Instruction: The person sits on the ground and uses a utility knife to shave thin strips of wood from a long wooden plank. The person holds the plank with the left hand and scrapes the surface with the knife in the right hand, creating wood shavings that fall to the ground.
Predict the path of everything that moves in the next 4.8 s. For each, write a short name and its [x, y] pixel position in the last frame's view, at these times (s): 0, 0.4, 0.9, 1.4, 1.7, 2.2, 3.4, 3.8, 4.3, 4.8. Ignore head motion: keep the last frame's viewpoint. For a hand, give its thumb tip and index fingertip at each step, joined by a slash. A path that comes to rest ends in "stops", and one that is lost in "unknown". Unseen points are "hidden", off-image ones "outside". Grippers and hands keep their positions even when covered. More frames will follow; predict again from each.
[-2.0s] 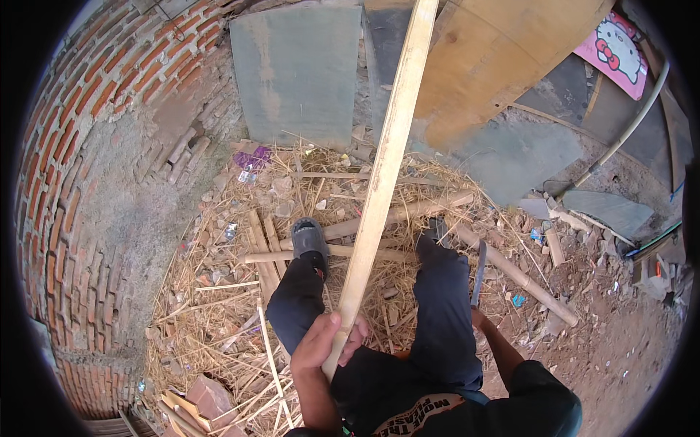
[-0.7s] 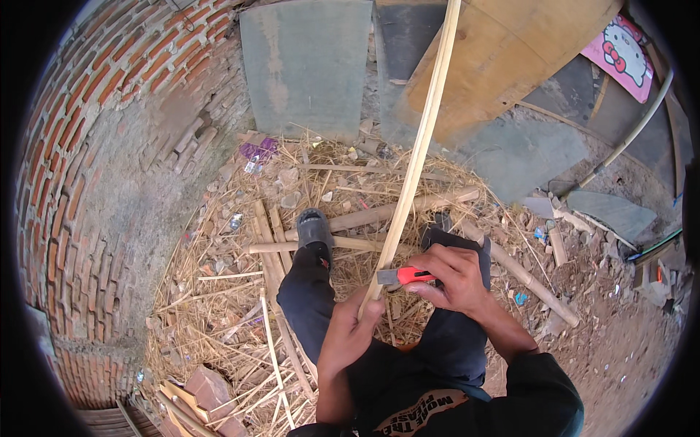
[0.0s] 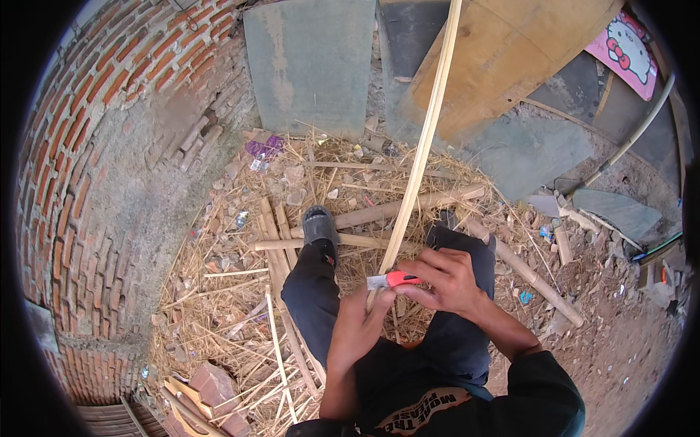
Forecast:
long pale wooden plank: [417, 175] [416, 174] [427, 169] [426, 179] [423, 184] [413, 200] [413, 199] [438, 201] [427, 198] [431, 191]
red utility knife: [399, 279] [401, 277] [409, 269] [429, 230] [436, 209] [457, 129] [460, 199] [461, 198] [465, 207] [421, 279]
left hand: [392, 291]/[388, 289] [388, 287]/[384, 288] [389, 294]/[384, 293] [382, 317]/[378, 322] [376, 326]/[373, 332] [368, 345]/[362, 354] [365, 314]/[388, 326] [385, 323]/[387, 317] [394, 304]/[387, 301] [399, 300]/[394, 291]
right hand: [397, 293]/[400, 266] [398, 289]/[403, 264] [405, 283]/[411, 259] [425, 241]/[432, 223] [433, 217]/[438, 199] [452, 131]/[459, 124] [442, 202]/[431, 202] [430, 209]/[434, 218] [466, 214]/[447, 216] [412, 291]/[416, 268]

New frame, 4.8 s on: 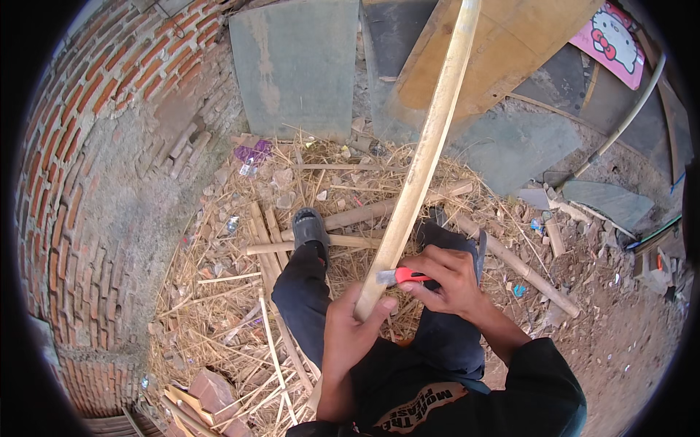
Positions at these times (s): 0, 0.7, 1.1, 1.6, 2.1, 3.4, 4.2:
long pale wooden plank: [415, 188] [402, 188] [407, 196] [407, 209] [404, 220] [388, 227] [395, 227]
red utility knife: [408, 275] [399, 277] [420, 240] [439, 203] [452, 159] [478, 134] [493, 99]
left hand: [388, 297]/[383, 289] [388, 285]/[374, 287] [384, 293]/[371, 297] [385, 306]/[369, 316] [376, 324]/[361, 335] [358, 335]/[349, 346] [355, 338]/[337, 348]
right hand: [400, 288]/[403, 265] [396, 287]/[396, 265] [415, 251]/[419, 229] [432, 211]/[437, 193] [445, 165]/[448, 152] [477, 123]/[463, 127] [464, 96]/[466, 96]

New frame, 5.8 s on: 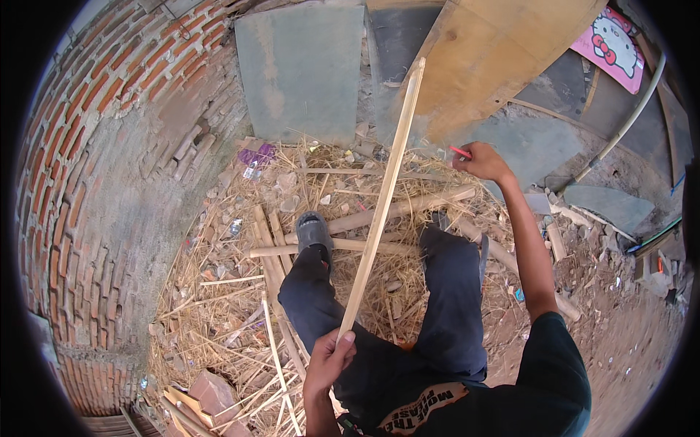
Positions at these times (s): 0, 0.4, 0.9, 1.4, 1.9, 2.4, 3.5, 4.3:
long pale wooden plank: [378, 221] [378, 197] [386, 196] [389, 196] [407, 214] [408, 212] [409, 237] [397, 234]
red utility knife: [460, 153] [436, 207] [383, 291] [386, 285] [438, 208] [437, 222] [479, 105] [437, 185]
left hand: [350, 330]/[350, 350] [354, 303]/[364, 319] [372, 301]/[380, 302] [375, 295]/[376, 296] [373, 323]/[368, 330] [372, 332]/[362, 312] [361, 362]/[351, 345] [359, 346]/[336, 323]
right hand: [452, 158]/[459, 158] [430, 216]/[432, 207] [386, 301]/[383, 277] [388, 295]/[385, 272] [432, 218]/[435, 200] [428, 233]/[429, 215] [477, 105]/[476, 104] [412, 196]/[409, 208]

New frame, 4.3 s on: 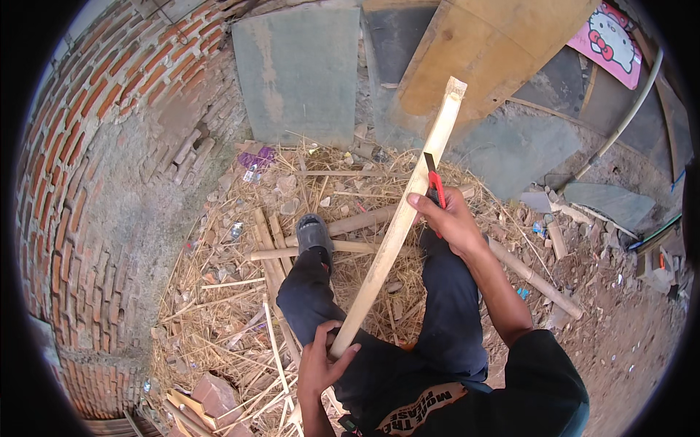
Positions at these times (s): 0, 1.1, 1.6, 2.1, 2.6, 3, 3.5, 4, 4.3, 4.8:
long pale wooden plank: [396, 235] [379, 213] [380, 218] [382, 221] [382, 231] [385, 241] [387, 251] [370, 235] [377, 224] [381, 223]
red utility knife: [435, 186] [393, 279] [378, 293] [388, 281] [407, 235] [426, 187] [436, 158] [397, 268] [384, 288] [388, 281]
left hand: [359, 346]/[336, 324] [375, 303]/[363, 283] [374, 297]/[367, 290] [370, 299]/[366, 296] [368, 318]/[362, 316] [363, 333]/[361, 335] [360, 344]/[362, 348] [367, 310]/[355, 308] [370, 305]/[358, 298] [370, 299]/[360, 297]
right hand: [410, 197]/[408, 208] [389, 293]/[390, 270] [382, 303]/[380, 282] [388, 289]/[388, 267] [405, 247]/[407, 229] [423, 192]/[427, 177] [439, 150]/[428, 164] [393, 278]/[396, 258] [383, 299]/[384, 278] [386, 292]/[388, 272]

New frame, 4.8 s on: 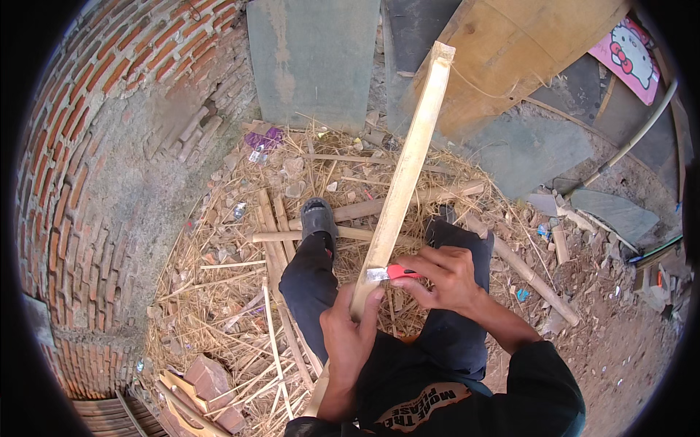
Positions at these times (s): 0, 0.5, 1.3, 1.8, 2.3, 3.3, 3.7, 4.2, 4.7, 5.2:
long pale wooden plank: [395, 212] [400, 222] [375, 227] [404, 199] [402, 202] [403, 226] [415, 244] [367, 217] [395, 228] [388, 228]
red utility knife: [398, 272] [429, 224] [492, 167] [403, 268] [392, 279] [454, 161] [503, 115] [480, 149] [488, 122] [470, 128]
left hand: [379, 290]/[368, 287] [379, 305]/[368, 307] [355, 308]/[355, 314] [372, 291]/[377, 302] [377, 287]/[378, 310] [372, 324]/[367, 336] [365, 343]/[359, 351] [354, 308]/[351, 319] [371, 317]/[358, 323] [368, 319]/[353, 321]
right hand: [395, 284]/[399, 264] [423, 235]/[427, 216] [494, 168]/[483, 176] [395, 284]/[400, 262] [391, 289]/[392, 267] [443, 169]/[447, 157] [498, 117]/[497, 120] [469, 148]/[465, 142] [456, 123]/[457, 119] [441, 130]/[445, 129]

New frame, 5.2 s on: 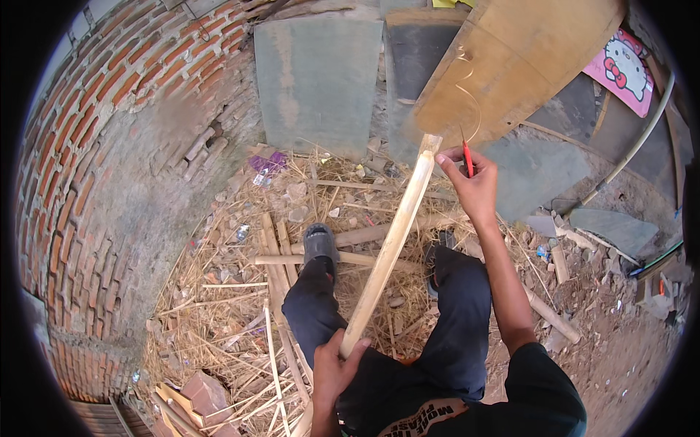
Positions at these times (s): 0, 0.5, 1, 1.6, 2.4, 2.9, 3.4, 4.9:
long pale wooden plank: [388, 253] [375, 271] [381, 268] [383, 269] [353, 256] [392, 240] [386, 226] [411, 271]
red utility knife: [467, 156] [445, 159] [456, 173] [467, 160] [439, 204] [439, 191] [420, 242] [472, 132]
left hand: [368, 340]/[353, 343] [353, 353]/[347, 352] [361, 346]/[355, 347] [359, 348]/[356, 350] [346, 335]/[343, 345] [372, 321]/[366, 326] [372, 307]/[368, 314] [367, 373]/[368, 380]
right hand: [440, 159]/[443, 158] [427, 175]/[428, 177] [435, 175]/[438, 170] [443, 170]/[443, 173] [427, 212]/[434, 216] [415, 202]/[413, 211] [412, 256]/[415, 238] [471, 139]/[474, 138]

